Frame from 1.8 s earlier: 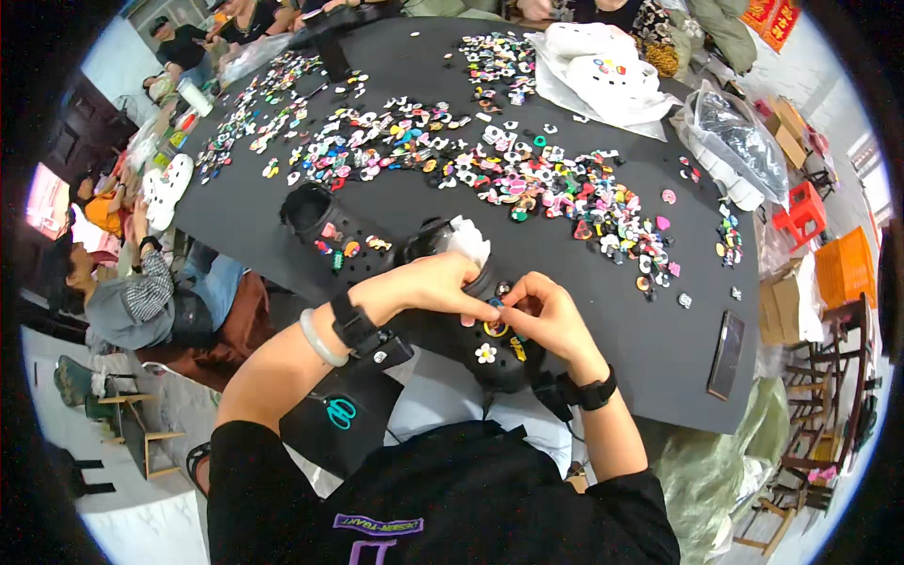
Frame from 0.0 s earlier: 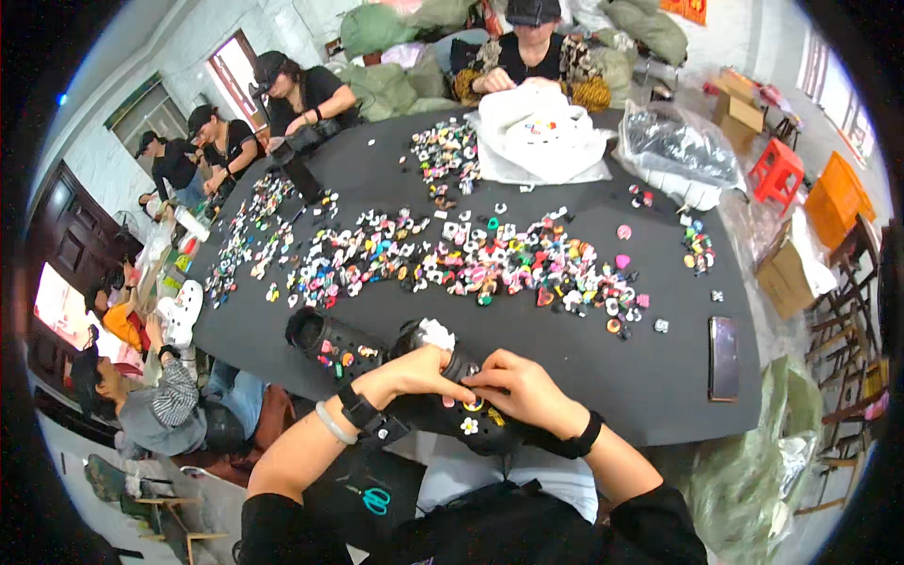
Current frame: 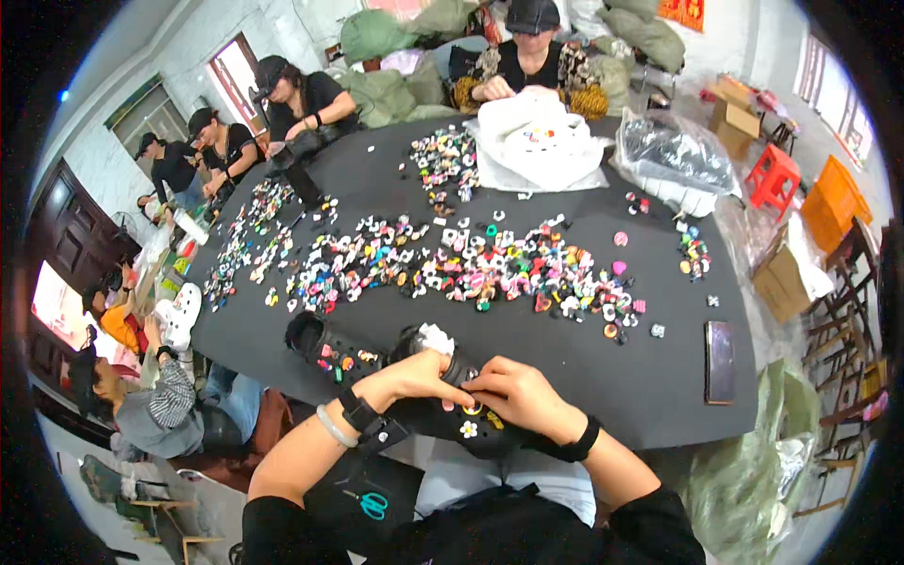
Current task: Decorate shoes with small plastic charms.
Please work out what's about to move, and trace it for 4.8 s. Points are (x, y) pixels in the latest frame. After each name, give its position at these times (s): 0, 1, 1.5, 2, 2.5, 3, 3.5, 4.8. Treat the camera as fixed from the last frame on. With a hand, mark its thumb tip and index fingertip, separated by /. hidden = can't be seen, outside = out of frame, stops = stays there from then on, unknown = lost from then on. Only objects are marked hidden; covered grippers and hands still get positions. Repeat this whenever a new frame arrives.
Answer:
left hand: (466, 405)/(465, 394) (477, 386)/(472, 390) (465, 394)/(463, 391) (470, 404)/(468, 397) (471, 395)/(468, 388) (475, 386)/(468, 383) (475, 395)/(471, 390) (472, 400)/(475, 391)
right hand: (478, 399)/(471, 386) (462, 402)/(485, 398) (486, 397)/(491, 384) (492, 387)/(495, 381) (482, 402)/(475, 375) (476, 390)/(479, 379) (483, 395)/(475, 383) (484, 392)/(478, 378)

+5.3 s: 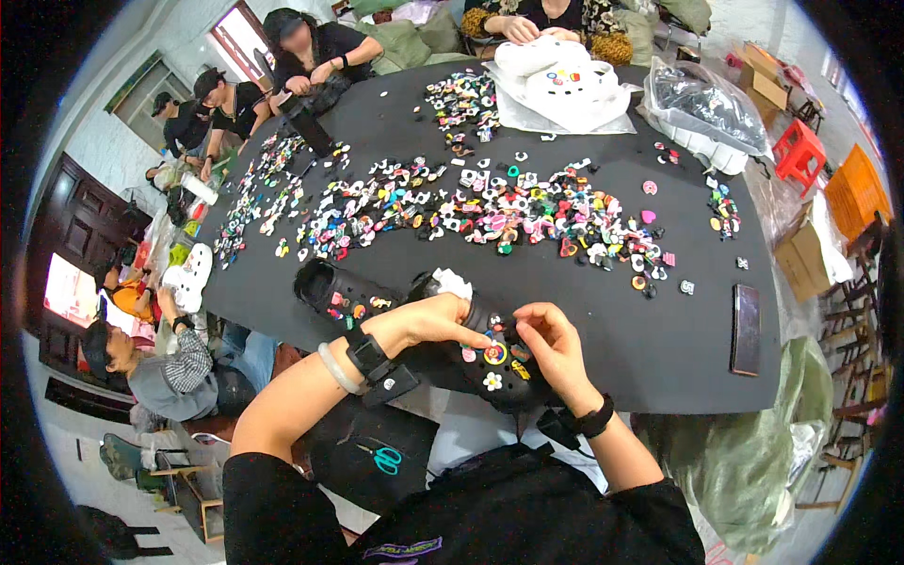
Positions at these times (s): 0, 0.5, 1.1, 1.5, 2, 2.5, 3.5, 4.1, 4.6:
left hand: (486, 348)/(492, 336) (484, 359)/(487, 349) (491, 354)/(486, 347) (488, 357)/(488, 350) (490, 358)/(486, 351) (504, 356)/(489, 349) (516, 342)/(492, 340) (513, 348)/(493, 340) (497, 358)/(498, 352)
right hand: (520, 326)/(517, 315) (498, 348)/(495, 317) (514, 337)/(499, 321) (513, 337)/(504, 317) (512, 343)/(509, 331) (498, 362)/(497, 335) (491, 362)/(490, 350) (532, 356)/(525, 337) (511, 357)/(509, 340)

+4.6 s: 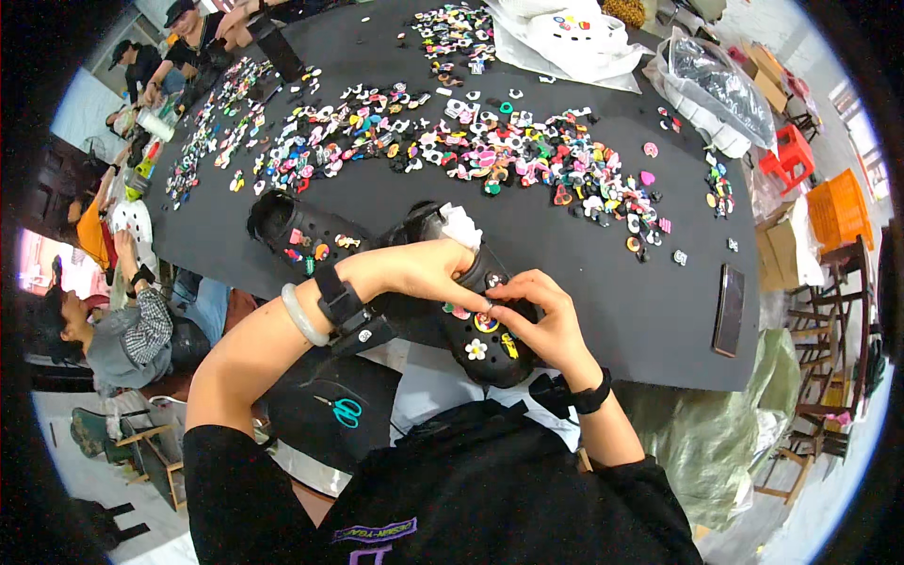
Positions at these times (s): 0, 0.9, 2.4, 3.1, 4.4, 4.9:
black clog with white paper stuffing: (475, 299) (465, 292) (460, 273) (474, 285) (474, 293) (472, 303)
left hand: (479, 313)/(479, 305) (469, 305)/(478, 299) (477, 291)/(446, 282) (501, 299)/(470, 285) (497, 294)/(460, 279) (502, 304)/(460, 283)
right hand: (496, 313)/(496, 294) (478, 355)/(479, 338) (545, 290)/(537, 289) (561, 284)/(555, 277) (504, 298)/(488, 282) (500, 302)/(502, 291)

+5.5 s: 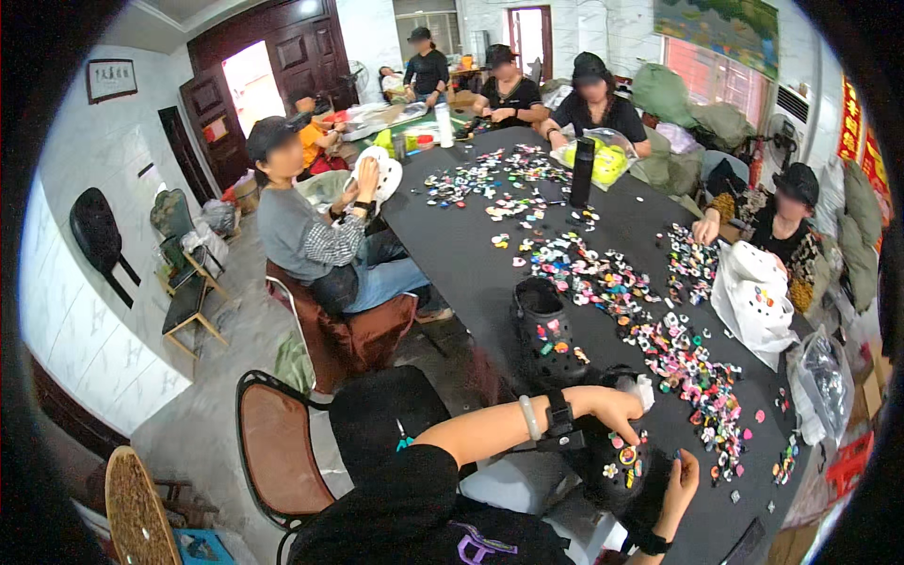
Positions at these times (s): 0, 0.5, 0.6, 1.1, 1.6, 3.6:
black clog with white paper stuffing: (621, 444) (621, 446) (626, 448) (616, 473) (523, 432) (566, 312)
black clog with colorful charms: (548, 333) (548, 333) (548, 333) (548, 333) (548, 333) (513, 340)
left hand: (633, 446)/(619, 427) (624, 448)/(612, 439) (627, 451)/(619, 445) (606, 480)/(609, 463) (509, 422)/(521, 411) (526, 301)/(533, 292)
right hand: (677, 462)/(682, 451) (675, 468)/(691, 452) (668, 470)/(684, 452) (666, 469)/(669, 462) (662, 470)/(663, 466) (731, 477)/(743, 468)

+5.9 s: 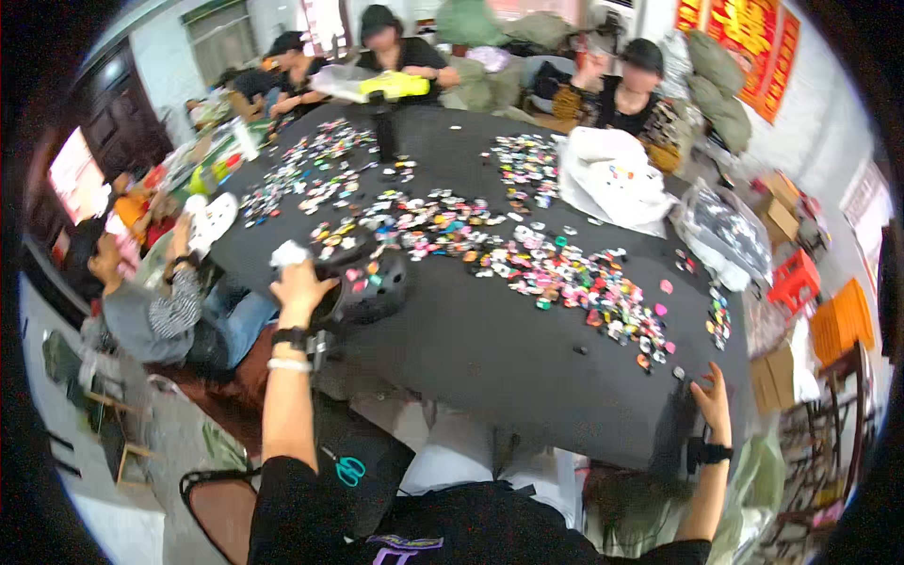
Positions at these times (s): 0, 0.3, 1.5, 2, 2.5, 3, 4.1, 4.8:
small bunch of red and black charms: (685, 261) (685, 261) hidden (696, 280) (695, 290) (709, 305) (705, 319) hidden
left hand: (330, 282)/(312, 265) (357, 286)/(344, 260) (470, 335)/(469, 304) unknown
right hand: (695, 390)/(713, 364) (694, 382)/(711, 360) (665, 265)/(670, 252) (683, 287)/(688, 277) (696, 293)/(688, 289) (711, 299)/(704, 295) (696, 326)/(696, 319) (686, 297)/(684, 295)

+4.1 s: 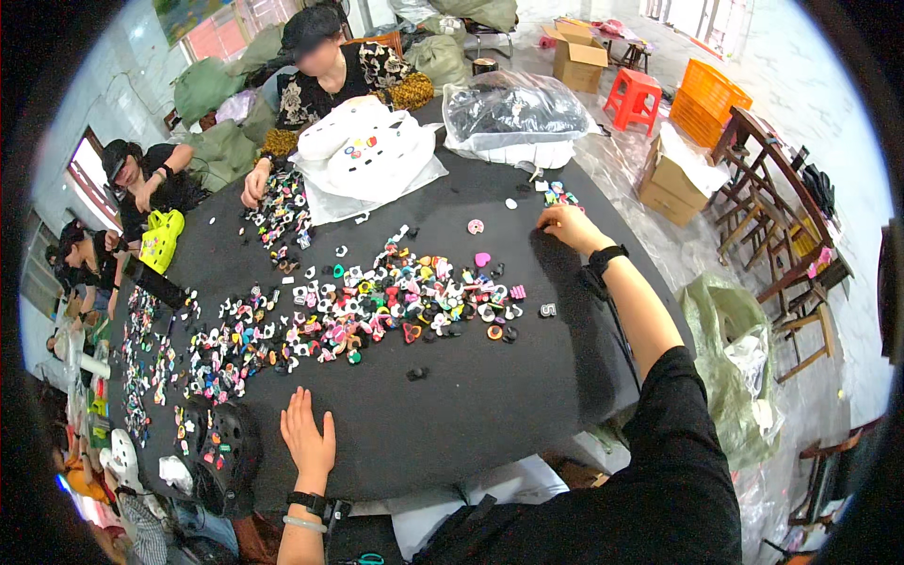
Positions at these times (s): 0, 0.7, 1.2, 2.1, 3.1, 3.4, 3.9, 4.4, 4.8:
right hand: (544, 234)/(539, 227) (516, 210)/(512, 209) (569, 197)/(568, 191) (498, 251)/(489, 237) (561, 224)/(564, 224) (566, 234)/(568, 233) (597, 215)/(597, 214) (543, 249)/(547, 231) (543, 320)/(539, 287)

